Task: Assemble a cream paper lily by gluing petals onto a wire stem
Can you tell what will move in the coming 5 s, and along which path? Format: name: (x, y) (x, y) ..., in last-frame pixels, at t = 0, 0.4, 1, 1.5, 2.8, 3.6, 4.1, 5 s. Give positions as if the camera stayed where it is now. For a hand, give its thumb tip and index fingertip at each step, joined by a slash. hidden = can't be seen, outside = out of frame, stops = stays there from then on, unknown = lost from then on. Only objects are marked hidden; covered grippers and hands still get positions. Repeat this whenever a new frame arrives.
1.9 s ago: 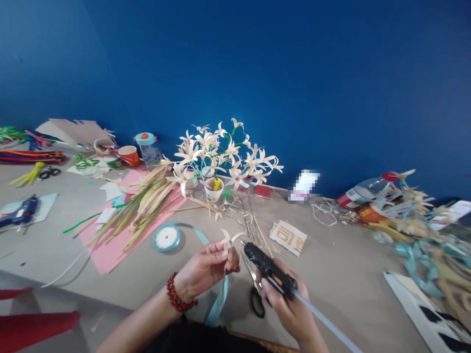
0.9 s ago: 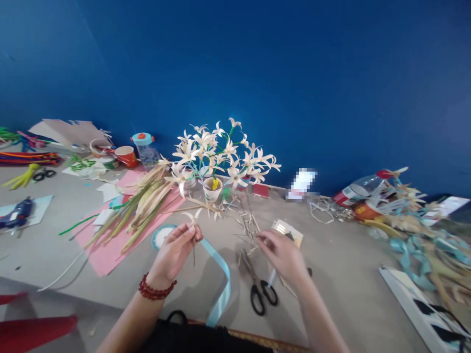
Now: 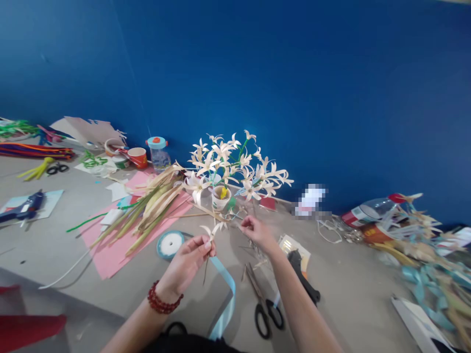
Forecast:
cream paper lily on wire stem: (211, 235) (239, 250) (251, 258) (252, 260) (248, 269) stops
cream paper petal: (240, 227) (253, 253) (259, 261) (258, 262) (258, 271) (258, 270) (255, 266) (256, 271)
left hand: (210, 242)/(209, 248) (239, 257)/(237, 268) (251, 270)/(249, 277) (251, 270)/(249, 277) (245, 272)/(247, 276) (246, 274)/(249, 279) (244, 273)/(242, 277) (245, 272)/(242, 278)
right hand: (239, 226)/(241, 226) (264, 256)/(266, 258) (266, 266)/(268, 269) (262, 262)/(259, 265) (258, 278)/(257, 277) (255, 280)/(255, 281) (265, 273)/(268, 264) (260, 277)/(261, 271)

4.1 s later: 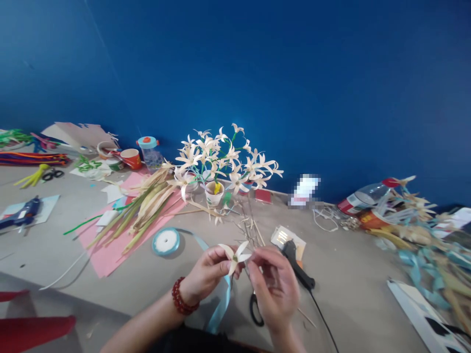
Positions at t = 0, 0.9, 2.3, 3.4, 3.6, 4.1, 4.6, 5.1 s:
black hot glue gun: (295, 264) (295, 264) (295, 264) (295, 264) (295, 264) (291, 259) (308, 257) (326, 252)
cream paper lily on wire stem: (235, 258) (236, 258) (234, 253) (199, 231) (204, 233) (213, 236) (223, 240) (225, 240)
small printed cardboard piece: (288, 241) (288, 241) (288, 241) (288, 241) (288, 241) (288, 241) (289, 238) (305, 242)
left hand: (233, 264)/(233, 268) (234, 263)/(233, 269) (230, 255)/(233, 262) (197, 237)/(196, 238) (201, 240)/(200, 240) (211, 243)/(210, 241) (223, 247)/(221, 248) (225, 248)/(223, 249)
right hand: (253, 262)/(254, 253) (249, 267)/(248, 261) (267, 268)/(260, 263) (253, 253)/(248, 254) (249, 265)/(245, 264) (295, 270)/(294, 256) (309, 263)/(303, 254) (321, 262)/(314, 252)

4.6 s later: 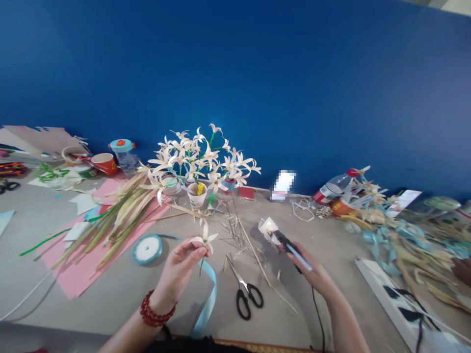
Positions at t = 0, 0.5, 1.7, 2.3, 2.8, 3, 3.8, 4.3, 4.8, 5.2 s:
black hot glue gun: (288, 247) (302, 241) (236, 272) (235, 270) (234, 271) (234, 271) (236, 276) (272, 254) (278, 235) (272, 245)
cream paper lily on wire stem: (205, 240) (208, 240) (212, 237) (212, 237) (212, 237) (212, 237) (212, 238) (178, 229) (184, 229) (193, 230)
small printed cardboard piece: (269, 231) (284, 233) (285, 233) (285, 233) (285, 233) (285, 233) (285, 233) (285, 233) (270, 222) (265, 223)
left hand: (205, 247)/(204, 249) (207, 248)/(205, 250) (214, 246)/(211, 247) (214, 246)/(212, 246) (214, 245)/(211, 246) (214, 246)/(212, 246) (213, 247)/(212, 251) (181, 237)/(180, 242) (185, 237)/(184, 243) (190, 239)/(190, 243)
right hand: (290, 253)/(284, 245) (299, 250)/(293, 241) (237, 278)/(234, 273) (235, 276)/(234, 275) (235, 277)/(235, 277) (235, 277)/(234, 277) (237, 280)/(235, 279) (270, 260)/(273, 256) (278, 240)/(279, 239) (278, 254)/(278, 245)

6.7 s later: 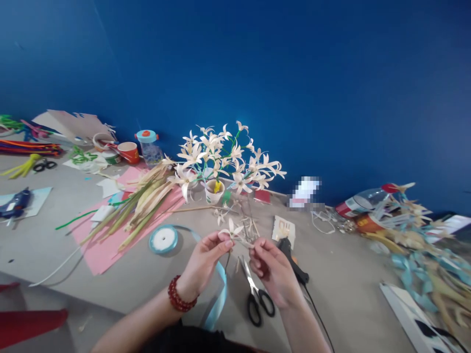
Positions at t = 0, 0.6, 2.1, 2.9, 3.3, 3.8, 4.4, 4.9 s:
cream paper lily on wire stem: (232, 233) (221, 236) (232, 239) (238, 241) (239, 241) (239, 242) (238, 242) (237, 250)
cream paper petal: (246, 244) (248, 243) (241, 245) (241, 244) (242, 244) (243, 243) (243, 246) (245, 259)
left hand: (231, 242)/(228, 245) (220, 243)/(219, 244) (231, 245)/(229, 251) (236, 247)/(233, 253) (236, 248)/(233, 253) (236, 249)/(233, 255) (237, 249)/(233, 253) (232, 252)/(232, 258)
right hand: (256, 244)/(257, 250) (253, 249)/(252, 253) (247, 251)/(249, 252) (243, 244)/(245, 245) (243, 245)/(244, 245) (243, 246)/(244, 246) (243, 250)/(246, 248) (243, 259)/(242, 257)

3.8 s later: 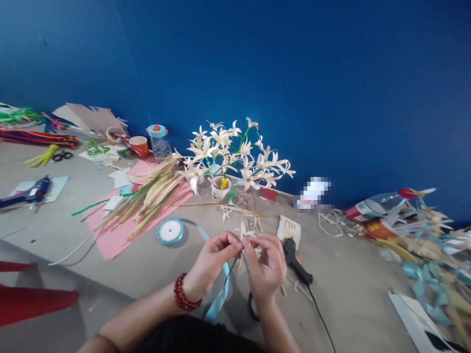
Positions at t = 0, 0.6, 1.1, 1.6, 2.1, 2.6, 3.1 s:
cream paper petal: (249, 239) (248, 242) (250, 254) (250, 250) (249, 253) (246, 254) (246, 255)
right hand: (248, 243)/(249, 242) (248, 246)/(251, 244) (247, 255)/(247, 252) stops

